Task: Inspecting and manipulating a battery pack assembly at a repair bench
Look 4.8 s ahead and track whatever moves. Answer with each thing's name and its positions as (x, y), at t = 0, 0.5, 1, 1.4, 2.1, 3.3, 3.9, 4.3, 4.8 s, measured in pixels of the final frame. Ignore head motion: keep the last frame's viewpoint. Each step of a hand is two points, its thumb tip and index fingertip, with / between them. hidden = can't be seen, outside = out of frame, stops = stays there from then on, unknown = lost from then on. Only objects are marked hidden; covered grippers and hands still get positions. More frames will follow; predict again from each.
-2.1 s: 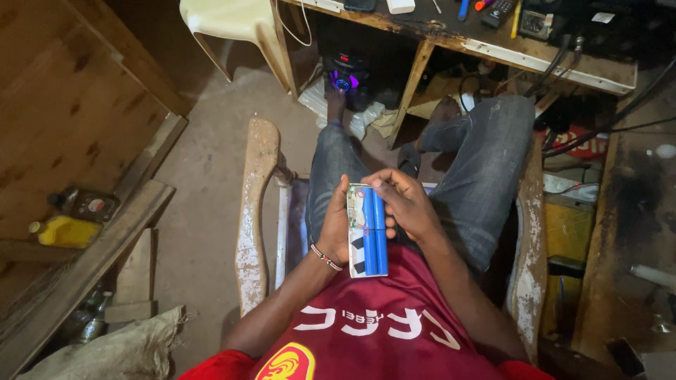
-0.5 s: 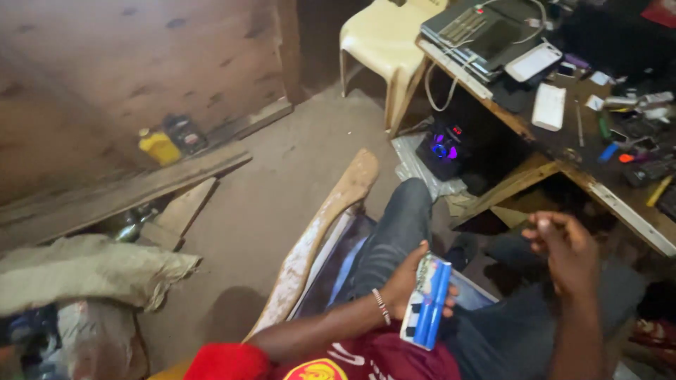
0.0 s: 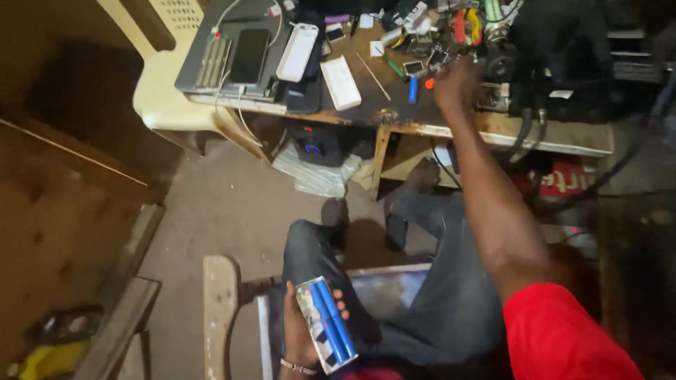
open power bank with blue battery cells: (326, 324) (351, 281) (338, 306) (344, 307) stops
black remote control: (455, 78) (464, 61) (458, 46) (403, 54) (353, 175) (353, 164) (357, 161) (355, 159) (353, 156)
left hand: (289, 283)/(328, 283) (318, 237)/(357, 242) (306, 264)/(344, 269) (311, 263)/(349, 271) (314, 264)/(352, 270) stops
right hand: (442, 74)/(449, 78) (456, 73)/(460, 77) (451, 60)/(455, 57) (401, 75)/(399, 53) (351, 174)/(358, 172) (363, 164)/(365, 168) (360, 163)/(365, 165) (354, 158)/(352, 151) (350, 156)/(355, 149)

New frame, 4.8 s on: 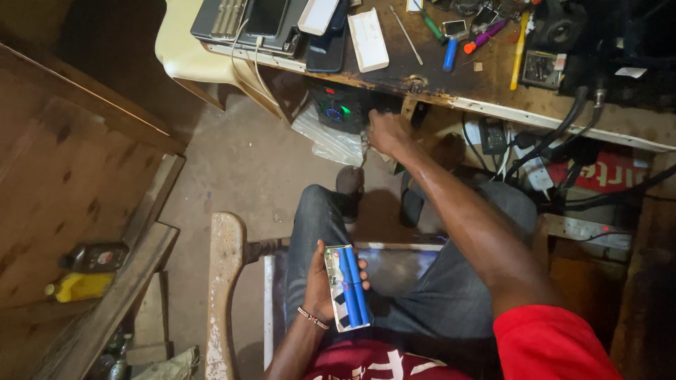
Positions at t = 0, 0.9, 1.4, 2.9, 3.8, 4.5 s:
black remote control: (371, 134) (371, 127) (369, 124) (478, 26) hidden (497, 63)
right hand: (369, 134)/(375, 127) (368, 125)/(378, 117) (366, 123)/(376, 116) (492, 29)/(492, 26) (488, 47)/(499, 43) (400, 64)/(404, 50)

